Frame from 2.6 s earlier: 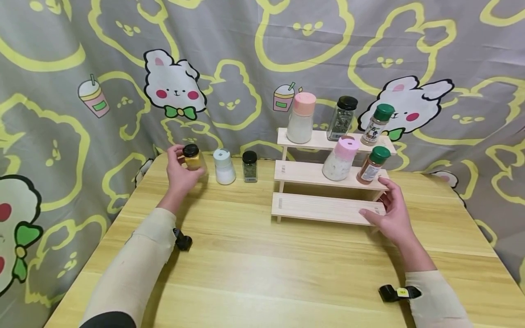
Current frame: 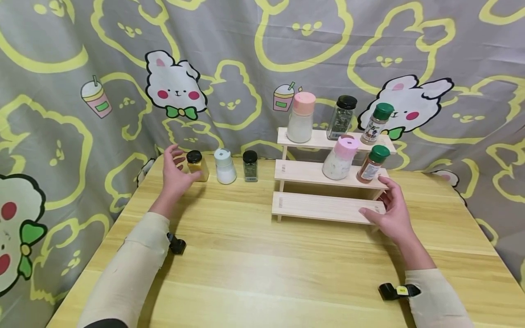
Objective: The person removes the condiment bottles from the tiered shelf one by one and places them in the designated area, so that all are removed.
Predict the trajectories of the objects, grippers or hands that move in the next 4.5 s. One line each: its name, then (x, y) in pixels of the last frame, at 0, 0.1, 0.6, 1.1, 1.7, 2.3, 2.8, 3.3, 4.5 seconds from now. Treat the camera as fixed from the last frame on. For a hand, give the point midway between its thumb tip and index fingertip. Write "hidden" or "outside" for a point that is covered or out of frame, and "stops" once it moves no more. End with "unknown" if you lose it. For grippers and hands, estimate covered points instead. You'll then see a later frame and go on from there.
left hand: (188, 158) (188, 158) (187, 152) (189, 148) (201, 140) (226, 135) (247, 134) (269, 133) (321, 153)

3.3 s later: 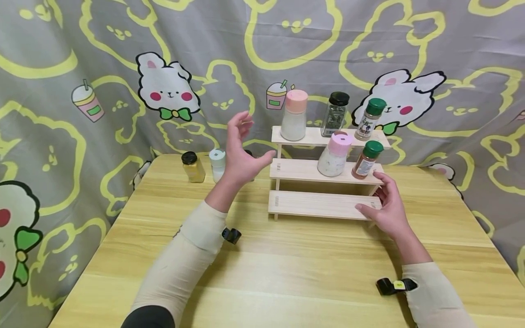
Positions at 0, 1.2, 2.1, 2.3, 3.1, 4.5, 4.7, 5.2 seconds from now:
glass shaker with lilac-pink lid: (335, 155) (335, 155) (335, 155) (335, 154) (336, 152) (317, 149) (310, 150) (288, 148)
left hand: (261, 131) (315, 150) (332, 153) (336, 153) (338, 150) (318, 147) (311, 147) (288, 145)

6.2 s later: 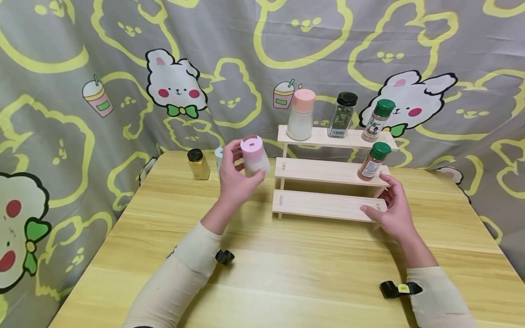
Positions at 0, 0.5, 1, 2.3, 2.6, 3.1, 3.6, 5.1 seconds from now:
glass shaker with lilac-pink lid: (255, 157) (246, 163) (247, 172) (250, 188) stops
left hand: (254, 155) (246, 163) (247, 172) (250, 187) (250, 187) (250, 186) (251, 179) (269, 159)

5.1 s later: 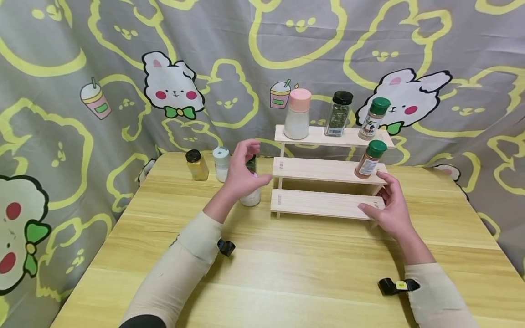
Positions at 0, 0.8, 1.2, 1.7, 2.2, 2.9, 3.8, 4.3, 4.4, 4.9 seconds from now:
red spice bottle with green cap: (370, 159) (370, 159) (370, 159) (370, 159) (370, 159) (370, 159) (370, 157) (362, 154) (359, 154) (340, 148)
left hand: (266, 159) (307, 160) (325, 162) (343, 160) (355, 157) (374, 152) (377, 152) (368, 149) (367, 149) (346, 142)

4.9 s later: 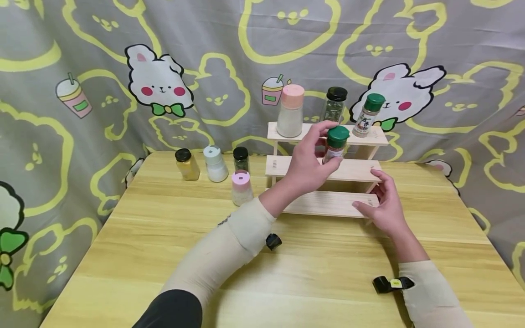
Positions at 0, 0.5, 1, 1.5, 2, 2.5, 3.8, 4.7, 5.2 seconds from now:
red spice bottle with green cap: (335, 146) (305, 140) (272, 137) (230, 137) (209, 148) (203, 161) (210, 186) stops
left hand: (341, 140) (310, 135) (274, 131) (232, 132) (209, 143) (204, 155) (211, 182) (209, 182) (205, 171)

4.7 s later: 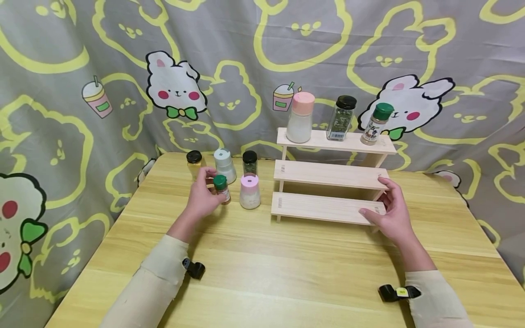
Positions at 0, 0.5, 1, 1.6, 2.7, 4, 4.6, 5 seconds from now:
left hand: (219, 184) (216, 173) (216, 158) (233, 140) (276, 117) (303, 118) (303, 119) (298, 114)

